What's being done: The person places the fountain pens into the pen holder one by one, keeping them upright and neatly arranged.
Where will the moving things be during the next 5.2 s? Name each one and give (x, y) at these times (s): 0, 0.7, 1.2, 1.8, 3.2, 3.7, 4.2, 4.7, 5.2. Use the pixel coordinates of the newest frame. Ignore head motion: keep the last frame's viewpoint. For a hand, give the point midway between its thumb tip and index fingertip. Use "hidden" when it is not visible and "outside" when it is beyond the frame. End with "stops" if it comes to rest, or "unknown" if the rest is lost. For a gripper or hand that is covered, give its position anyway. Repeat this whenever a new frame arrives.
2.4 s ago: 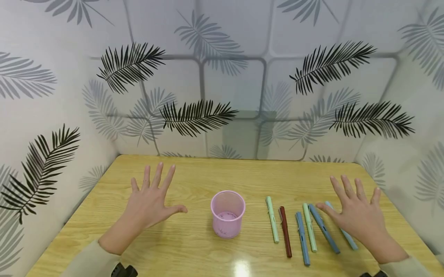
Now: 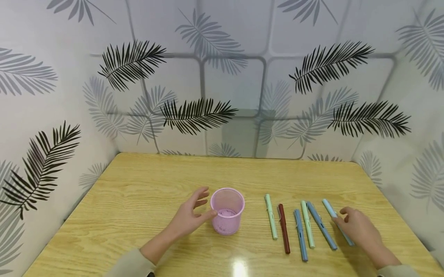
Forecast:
light blue fountain pen: (337, 221) (336, 221) (336, 221) (337, 219) (326, 207) (317, 202) (309, 196) (300, 190) (289, 186)
left hand: (215, 194) (222, 196) stops
right hand: (328, 209) (325, 211) (325, 211) (327, 209) (316, 196) (309, 193) (302, 189) (293, 184) (284, 181)

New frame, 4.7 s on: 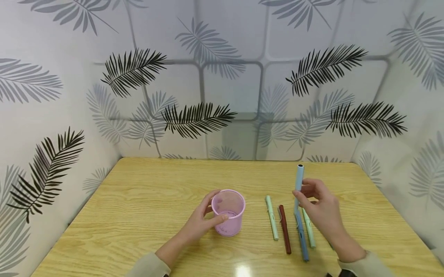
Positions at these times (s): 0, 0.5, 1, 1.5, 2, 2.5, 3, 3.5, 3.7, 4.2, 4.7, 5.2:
light blue fountain pen: (298, 189) (287, 186) (274, 182) (261, 180) (251, 182) (248, 192) (234, 207) stops
right hand: (292, 184) (282, 181) (270, 178) (258, 177) (249, 177) (247, 186) (249, 189) (253, 191) (258, 192) (269, 192) (280, 195) (290, 195)

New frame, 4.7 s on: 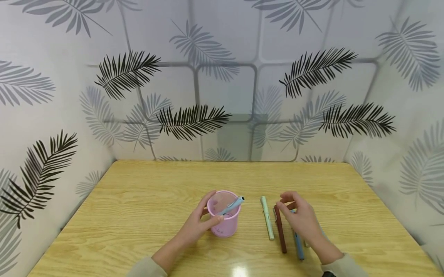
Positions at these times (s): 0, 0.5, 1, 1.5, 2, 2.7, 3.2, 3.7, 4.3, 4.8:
dark blue fountain pen: (316, 224) (316, 224) (316, 224) (316, 224) (314, 224) (315, 224) (315, 222) (315, 218) (305, 213) (292, 205)
right hand: (275, 195) (285, 195) (299, 197) (305, 203) (307, 210) (306, 213) (307, 211) (306, 207) (297, 201) (287, 196)

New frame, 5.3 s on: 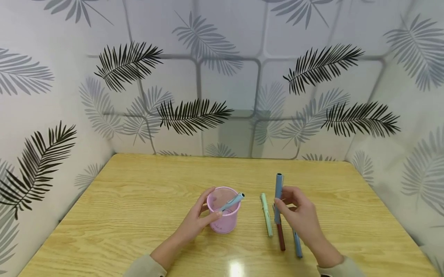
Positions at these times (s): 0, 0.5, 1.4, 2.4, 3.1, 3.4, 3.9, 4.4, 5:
dark blue fountain pen: (278, 199) (267, 198) (244, 185) (235, 201) (216, 203) stops
right hand: (274, 191) (263, 191) (243, 181) (239, 192) (246, 195) (252, 196) (262, 201) (272, 206) (289, 206)

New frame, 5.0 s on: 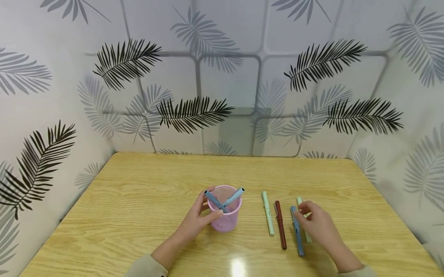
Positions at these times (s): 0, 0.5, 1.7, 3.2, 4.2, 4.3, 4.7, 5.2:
light green fountain pen: (305, 221) (305, 221) (306, 219) (308, 205) (299, 199) (297, 198) (290, 195) (277, 191)
right hand: (291, 205) (298, 206) (299, 208) (301, 195) (293, 190) (291, 189) (286, 188) (275, 184)

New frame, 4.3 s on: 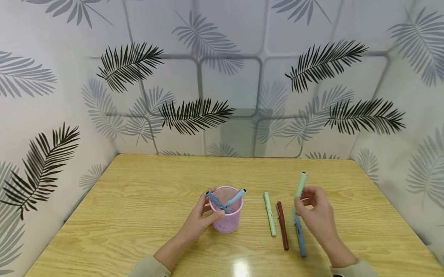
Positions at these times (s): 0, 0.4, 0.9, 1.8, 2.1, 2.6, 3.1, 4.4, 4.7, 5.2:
light green fountain pen: (298, 198) (291, 195) (278, 191) (258, 187) (251, 187) (247, 190) (243, 196) (229, 208) stops
right hand: (293, 190) (287, 188) (276, 185) (257, 184) (251, 184) (247, 186) (246, 191) (252, 193) (258, 196) (270, 197)

